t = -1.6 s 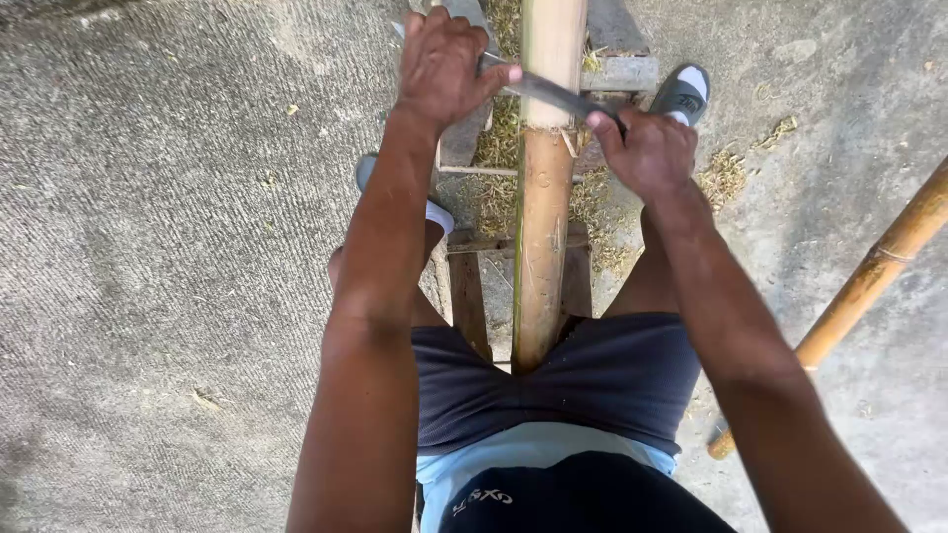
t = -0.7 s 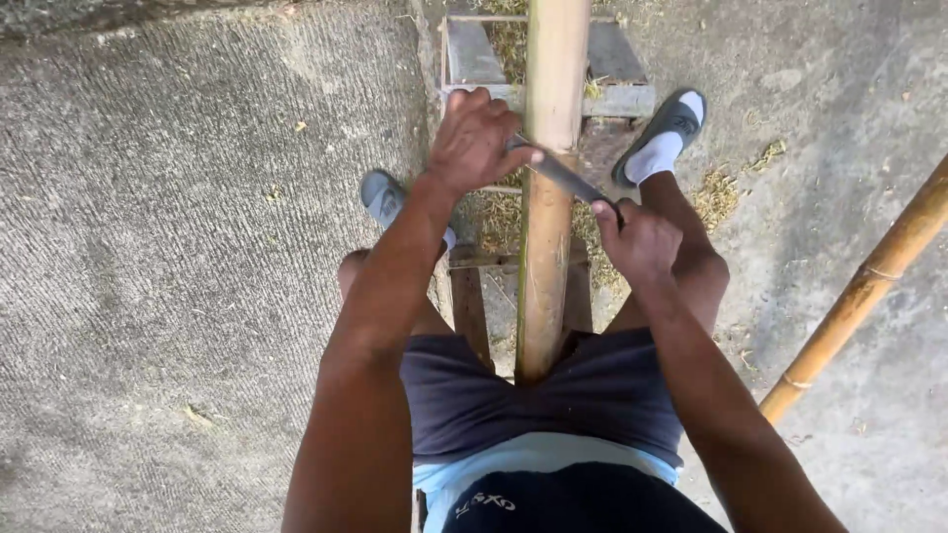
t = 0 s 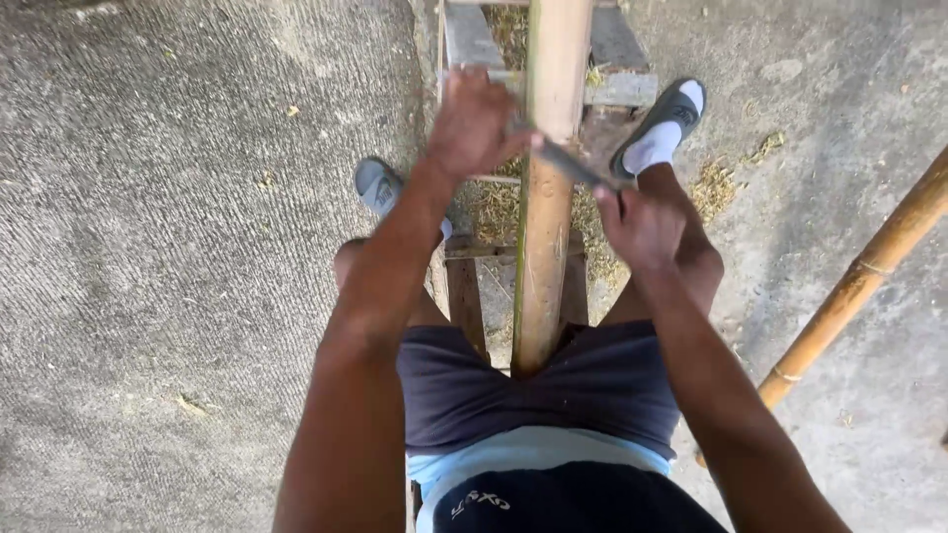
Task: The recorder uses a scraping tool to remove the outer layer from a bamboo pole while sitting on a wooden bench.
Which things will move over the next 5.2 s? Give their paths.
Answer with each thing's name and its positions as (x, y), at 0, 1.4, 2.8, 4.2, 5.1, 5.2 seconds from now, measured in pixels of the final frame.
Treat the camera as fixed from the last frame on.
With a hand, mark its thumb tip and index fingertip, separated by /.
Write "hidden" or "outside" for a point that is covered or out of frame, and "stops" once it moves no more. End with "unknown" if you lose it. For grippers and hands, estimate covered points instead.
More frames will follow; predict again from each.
long metal scraping knife: (566, 163) (574, 163) (556, 126) (571, 123) (565, 125) (564, 121)
left hand: (544, 142)/(517, 116) (557, 147)/(528, 128) (564, 55)/(515, 72) (588, 22)/(566, 28) (569, 26)/(541, 56) (566, 17)/(536, 47)
right hand: (598, 186)/(621, 203) (607, 180)/(631, 191) (571, 165)/(581, 184) (583, 161)/(590, 191) (585, 167)/(596, 179) (586, 156)/(601, 173)

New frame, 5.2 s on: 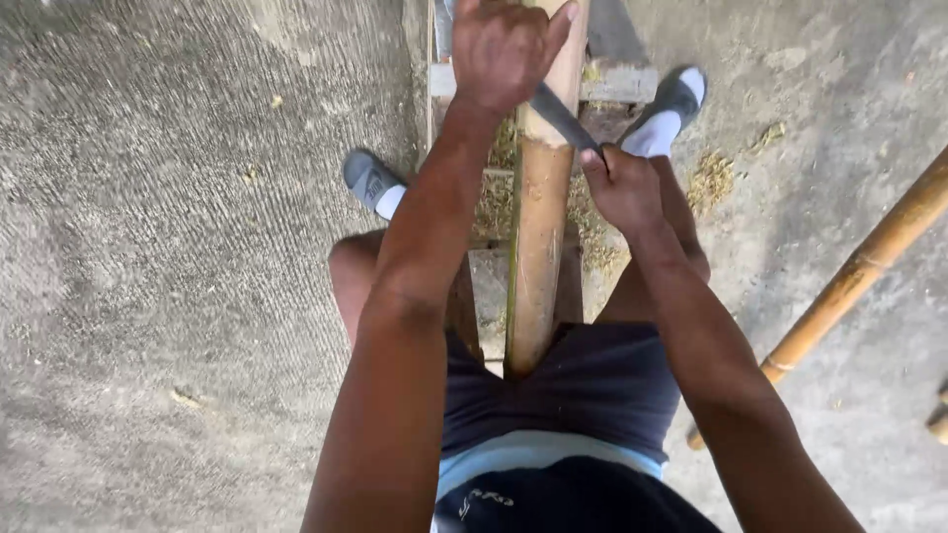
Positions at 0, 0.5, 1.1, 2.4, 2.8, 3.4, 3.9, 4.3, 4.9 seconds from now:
long metal scraping knife: (563, 121) (567, 132) (564, 125) (558, 215) (565, 178) (569, 159) (552, 110) (559, 123) (559, 185)
left hand: (568, 10)/(534, 41) (568, 30)/(530, 73) (562, 29)/(526, 68) (547, 138)/(519, 167) (558, 75)/(530, 113) (553, 46)/(537, 80) (530, 12)/(524, 33) (540, 15)/(519, 47) (556, 106)/(536, 137)
right hand: (586, 157)/(601, 175) (587, 169)/(605, 184) (588, 156)/(607, 170) (581, 238)/(601, 247) (591, 194)/(605, 203) (591, 178)/(611, 195) (588, 159)/(604, 168) (587, 157)/(606, 170) (584, 221)/(602, 232)

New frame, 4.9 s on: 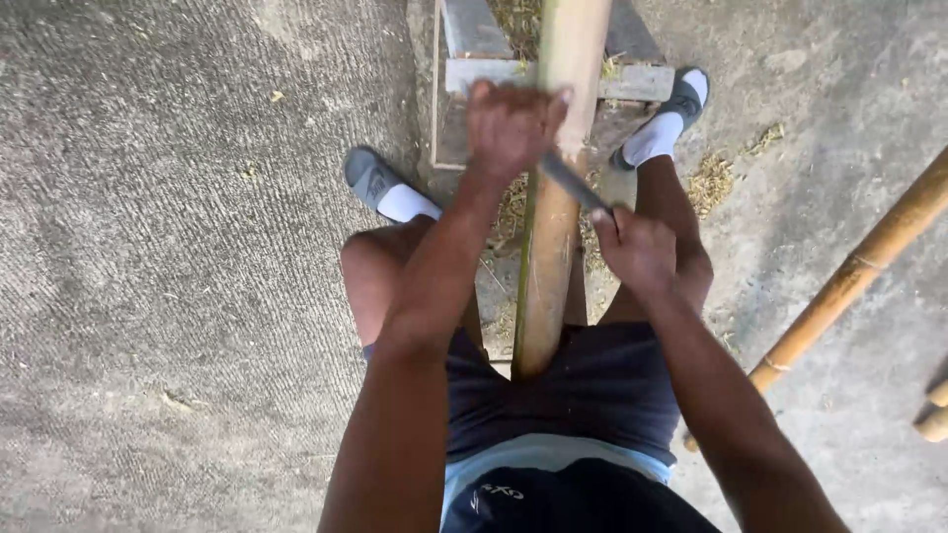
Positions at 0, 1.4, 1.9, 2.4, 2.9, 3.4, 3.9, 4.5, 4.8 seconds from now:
long metal scraping knife: (572, 184) (591, 140) (602, 199) (599, 203) (596, 129) (597, 153) (584, 179) (594, 146) (595, 152)
left hand: (574, 104)/(551, 134) (604, 30)/(564, 64) (607, 121)/(569, 152) (590, 120)/(557, 145) (580, 33)/(549, 32) (583, 37)/(556, 71) (572, 93)/(555, 112) (586, 33)/(556, 70) (582, 62)/(553, 98)
right hand: (596, 220)/(612, 231) (606, 171)/(621, 190) (618, 224)/(636, 240) (619, 224)/(628, 221) (619, 154)/(642, 161) (620, 186)/(642, 203) (613, 209)/(633, 225) (621, 175)/(646, 195) (617, 182)/(642, 204)

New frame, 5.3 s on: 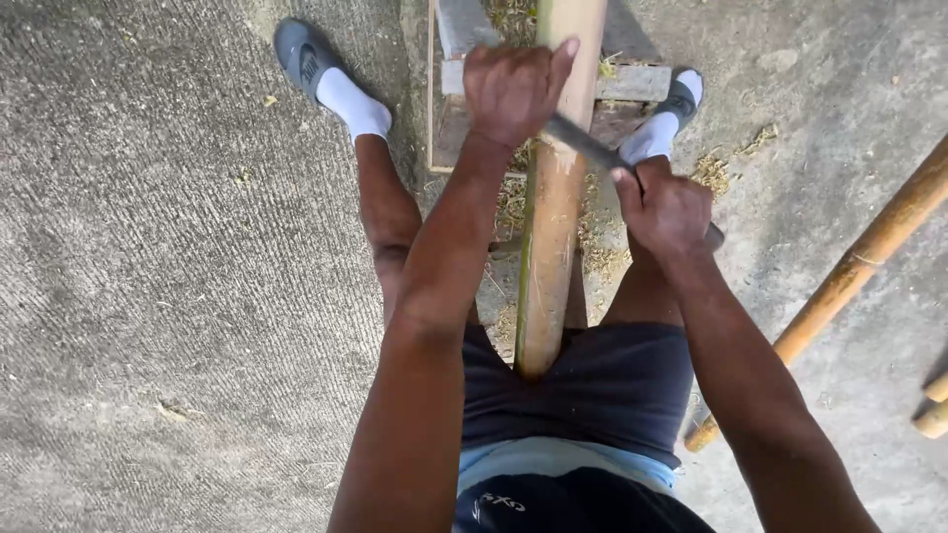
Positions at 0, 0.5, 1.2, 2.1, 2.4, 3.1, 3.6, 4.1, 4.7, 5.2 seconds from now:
long metal scraping knife: (588, 147) (588, 249) (605, 119) (608, 121) (611, 125) (614, 137) (610, 104) (615, 159) (593, 223) (578, 232)
left hand: (574, 37)/(545, 78) (567, 176)/(539, 200) (569, 24)/(534, 70) (635, 22)/(579, 48) (648, 21)/(590, 44) (660, 47)/(604, 67) (644, 12)/(582, 42) (623, 69)/(569, 99) (530, 234)/(504, 194) (502, 214)/(502, 211)
right hand: (618, 172)/(643, 187) (610, 266)/(631, 271) (624, 133)/(650, 150) (619, 148)/(635, 164) (619, 147)/(629, 162) (622, 166)/(631, 183) (621, 140)/(632, 156) (628, 176)/(645, 187) (613, 237)/(622, 221) (612, 223)/(635, 234)

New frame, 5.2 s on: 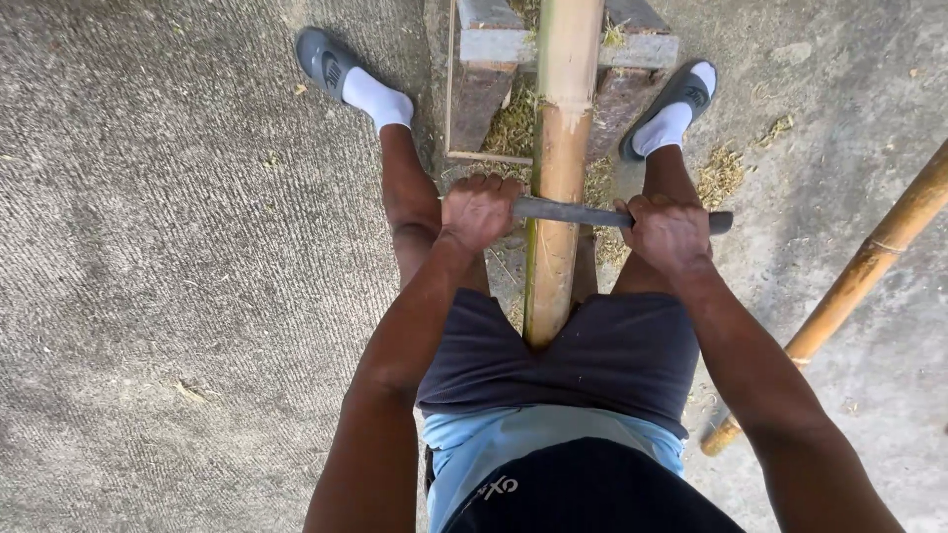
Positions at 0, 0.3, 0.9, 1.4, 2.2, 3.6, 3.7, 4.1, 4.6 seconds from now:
long metal scraping knife: (584, 215) (587, 160) (583, 246) (586, 249) (598, 133) (602, 256) (602, 263) (605, 199) (599, 188)
left hand: (510, 198)/(510, 195) (505, 150)/(503, 153) (506, 236)/(505, 230) (510, 234)/(509, 232) (513, 107)/(511, 116) (536, 238)/(533, 239) (539, 244)/(535, 243) (537, 181)/(532, 178) (534, 167)/(532, 164)
right hand: (617, 205)/(640, 216) (640, 151)/(646, 154) (632, 237)/(639, 239) (626, 245)/(632, 245) (640, 137)/(650, 142) (638, 250)/(642, 247) (641, 265)/(639, 258) (651, 200)/(649, 205) (641, 198)/(644, 195)

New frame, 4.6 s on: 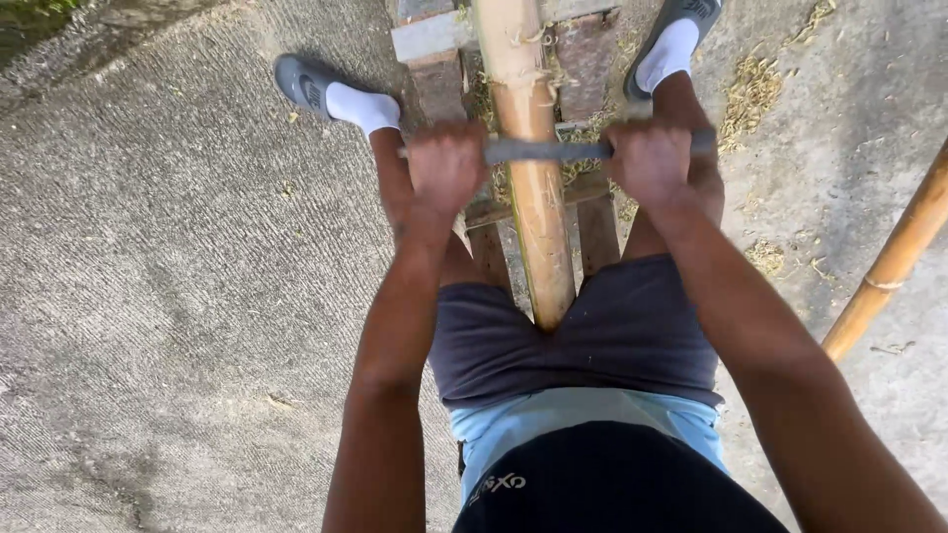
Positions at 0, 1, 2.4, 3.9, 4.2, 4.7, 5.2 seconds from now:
long metal scraping knife: (557, 151) (554, 104) (583, 215) (572, 69) (579, 179) (578, 168) (571, 118)
left hand: (478, 146)/(474, 143) (467, 95)/(466, 92) (509, 214)/(494, 217) (466, 87)/(461, 94) (495, 198)/(487, 194) (495, 178)/(483, 181) (480, 138)/(477, 134)
right hand: (611, 150)/(613, 146) (610, 100)/(606, 91) (636, 193)/(639, 196) (657, 38)/(640, 41) (641, 154)/(637, 158) (639, 134)/(656, 155) (640, 89)/(635, 91)

